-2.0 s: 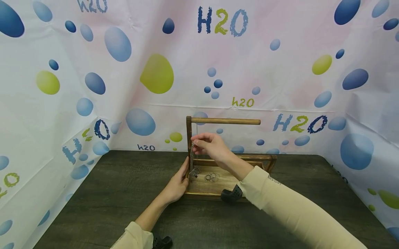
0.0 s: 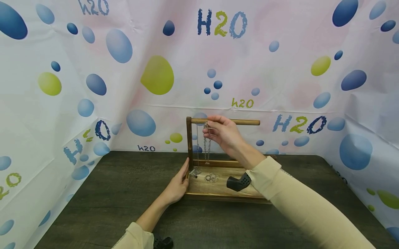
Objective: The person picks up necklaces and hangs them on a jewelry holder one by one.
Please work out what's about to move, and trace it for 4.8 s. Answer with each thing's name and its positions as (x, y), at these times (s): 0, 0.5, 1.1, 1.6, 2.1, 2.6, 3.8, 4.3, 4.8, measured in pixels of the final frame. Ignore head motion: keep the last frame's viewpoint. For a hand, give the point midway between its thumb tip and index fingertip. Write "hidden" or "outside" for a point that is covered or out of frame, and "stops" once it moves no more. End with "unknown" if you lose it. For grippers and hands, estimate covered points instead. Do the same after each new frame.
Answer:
silver chain necklace with round pendant: (207, 142) (210, 141) (214, 142) (221, 140) (226, 138) (235, 137) (258, 134) (267, 132) (265, 133)
right hand: (207, 121) (212, 120) (216, 118) (223, 115) (230, 114) (239, 114) (264, 111) (275, 109) (271, 112)

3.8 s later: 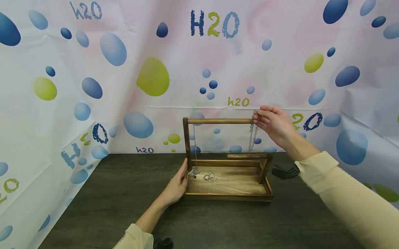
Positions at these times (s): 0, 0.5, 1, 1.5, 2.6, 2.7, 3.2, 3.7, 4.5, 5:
silver chain necklace with round pendant: (253, 132) (262, 131) (260, 132) (254, 132) (236, 132) (232, 132) (227, 133) (220, 135) (210, 138) (209, 146)
right hand: (258, 109) (270, 107) (266, 110) (258, 109) (240, 106) (238, 106) (229, 107) (220, 109) (209, 112) (207, 115)

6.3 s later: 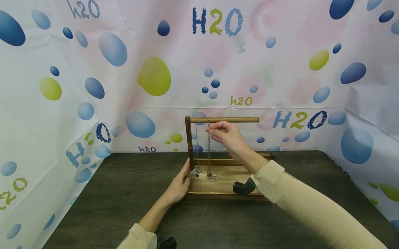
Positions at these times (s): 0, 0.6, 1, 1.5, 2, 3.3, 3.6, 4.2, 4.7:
right hand: (209, 129) (202, 142) (195, 161) (192, 171) (192, 174) (193, 173) (192, 173) (189, 167) (189, 158)

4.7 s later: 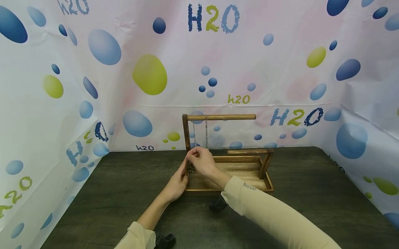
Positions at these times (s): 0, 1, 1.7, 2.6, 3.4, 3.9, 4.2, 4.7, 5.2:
silver link necklace with dark charm: (190, 166) (192, 155) (194, 145) (208, 141) (226, 140) (236, 141) (242, 140) (255, 136) (262, 132)
right hand: (187, 156) (191, 137) (195, 125) (211, 120) (233, 120) (244, 121) (250, 122) (265, 117) (271, 111)

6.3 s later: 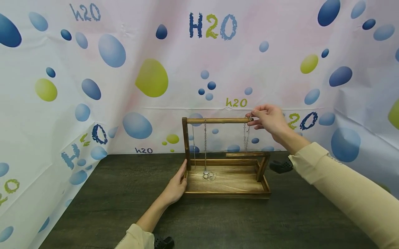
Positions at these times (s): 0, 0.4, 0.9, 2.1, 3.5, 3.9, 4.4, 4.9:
silver link necklace with dark charm: (246, 133) (237, 134) (224, 135) (218, 136) stops
right hand: (252, 111) (243, 113) (231, 113) (220, 115) (211, 134) (200, 166) (201, 175) (203, 175)

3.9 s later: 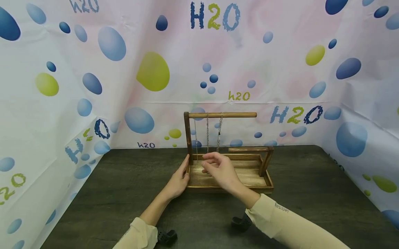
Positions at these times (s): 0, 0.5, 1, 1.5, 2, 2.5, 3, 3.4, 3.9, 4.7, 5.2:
thin silver necklace with ring pendants: (210, 171) (210, 171) (208, 172) (209, 173) (207, 174) (206, 175) (204, 174) (203, 171) (198, 160) (198, 142) (197, 132)
right hand: (202, 161) (203, 170) (205, 169) (206, 171) (205, 174) (204, 176) (204, 176) (202, 172) (196, 160) (195, 143) (195, 132)

